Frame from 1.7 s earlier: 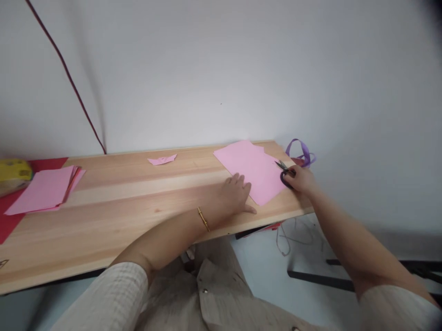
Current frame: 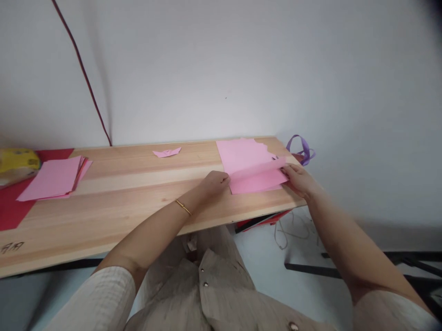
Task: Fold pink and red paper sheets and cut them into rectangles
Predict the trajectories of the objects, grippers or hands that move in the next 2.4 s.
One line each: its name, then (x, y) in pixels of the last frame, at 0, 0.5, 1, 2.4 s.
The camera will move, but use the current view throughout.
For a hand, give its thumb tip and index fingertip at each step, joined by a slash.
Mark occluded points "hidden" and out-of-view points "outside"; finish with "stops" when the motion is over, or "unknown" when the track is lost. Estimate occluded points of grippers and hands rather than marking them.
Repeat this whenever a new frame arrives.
thin bunch of large pink sheets: (250, 164) (251, 164) (252, 164) (179, 204)
stack of large pink sheets: (258, 186) (258, 186) (258, 186) (246, 167)
left hand: (228, 179)/(221, 183) (232, 175)/(229, 183) (234, 181)/(236, 180) (158, 233)/(172, 227)
right hand: (279, 165)/(278, 167) (275, 178)/(276, 173) (278, 176)/(282, 176) (254, 169)/(261, 160)

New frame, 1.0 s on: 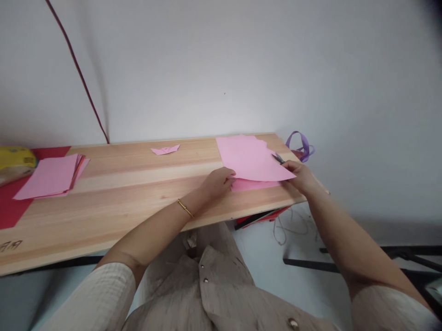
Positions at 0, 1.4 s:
thin bunch of large pink sheets: (251, 161) (177, 201)
stack of large pink sheets: (254, 185) (246, 164)
left hand: (234, 178)/(235, 178) (158, 230)/(171, 225)
right hand: (277, 173)/(281, 172) (254, 166)/(260, 157)

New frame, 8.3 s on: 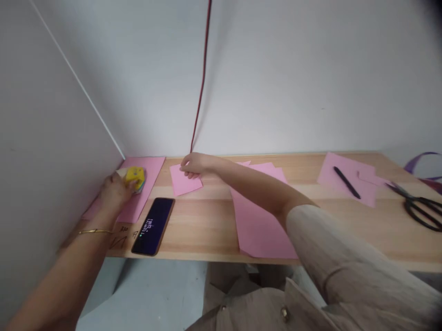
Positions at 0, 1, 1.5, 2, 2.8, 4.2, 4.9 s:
small stack of pink and red paper rectangles: (186, 180) (190, 173) (182, 172) (176, 174) stops
thin bunch of large pink sheets: (261, 213) (261, 213) (261, 213) (261, 213) (265, 209) (287, 242) (281, 237)
left hand: (134, 179)/(121, 176) (202, 177)/(184, 164) (196, 172)/(173, 161) (174, 224)/(139, 202) (198, 231)/(176, 207) (273, 254)/(264, 219) (251, 200)/(245, 194)
right hand: (176, 169)/(180, 169) (350, 226)/(334, 215) (337, 220)/(328, 215) (336, 222)/(327, 217) (321, 267)/(305, 244) (308, 205)/(314, 202) (298, 195)/(298, 188)

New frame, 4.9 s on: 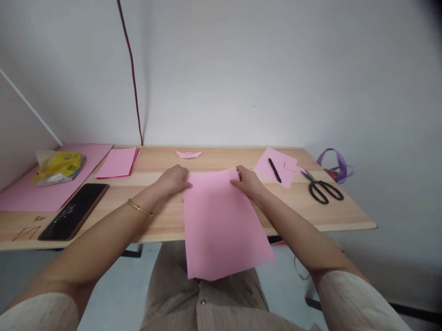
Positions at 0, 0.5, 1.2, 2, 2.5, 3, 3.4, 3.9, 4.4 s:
thin bunch of large pink sheets: (222, 221) (214, 210) (216, 214) (215, 214) stops
left hand: (191, 186)/(187, 181) (197, 171)/(192, 165) (199, 166)/(195, 160) (195, 161)/(192, 164) stops
right hand: (233, 181)/(234, 175) (232, 175)/(237, 166) (240, 161)/(238, 162) (237, 167)/(234, 168) (241, 162)/(241, 170) (240, 165)/(239, 171) (240, 165)/(237, 171) (241, 163)/(242, 170) (244, 160)/(244, 168)

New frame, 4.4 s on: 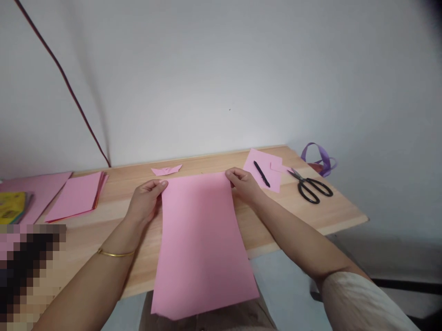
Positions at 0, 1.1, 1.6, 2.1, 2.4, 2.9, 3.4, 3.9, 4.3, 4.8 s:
thin bunch of large pink sheets: (201, 239) (197, 231) (198, 226) (196, 225) (196, 224) (196, 227) (193, 234) (194, 213) (193, 220) (190, 222)
left hand: (169, 183)/(165, 186) (163, 184)/(161, 190) (164, 187)/(169, 188) (164, 187)/(169, 188) (174, 209)/(180, 202) (160, 293)/(176, 272) (162, 304)/(177, 288) (148, 240)/(141, 256) (157, 251)/(147, 268) (156, 239)/(166, 238)
right hand: (227, 173)/(228, 181) (211, 175)/(214, 178) (209, 177)/(210, 173) (177, 202)/(175, 189) (179, 205)/(178, 188) (179, 207)/(177, 188) unknown

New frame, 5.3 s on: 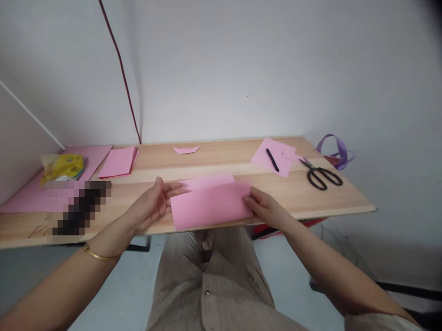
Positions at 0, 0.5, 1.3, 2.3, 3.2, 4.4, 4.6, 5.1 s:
thin bunch of large pink sheets: (211, 203) (209, 203) (208, 199) (204, 199) (202, 205) (199, 205) (203, 204) (202, 207)
left hand: (162, 177)/(186, 187) (186, 199)/(186, 194) (186, 196)/(179, 187) (220, 176)/(219, 177) unknown
right hand: (244, 198)/(244, 203) (235, 190)/(245, 195) (233, 185)/(235, 189) (232, 191)/(228, 190) (227, 189)/(225, 189) (216, 168)/(223, 173) (217, 172)/(225, 176) (218, 176)/(226, 178)

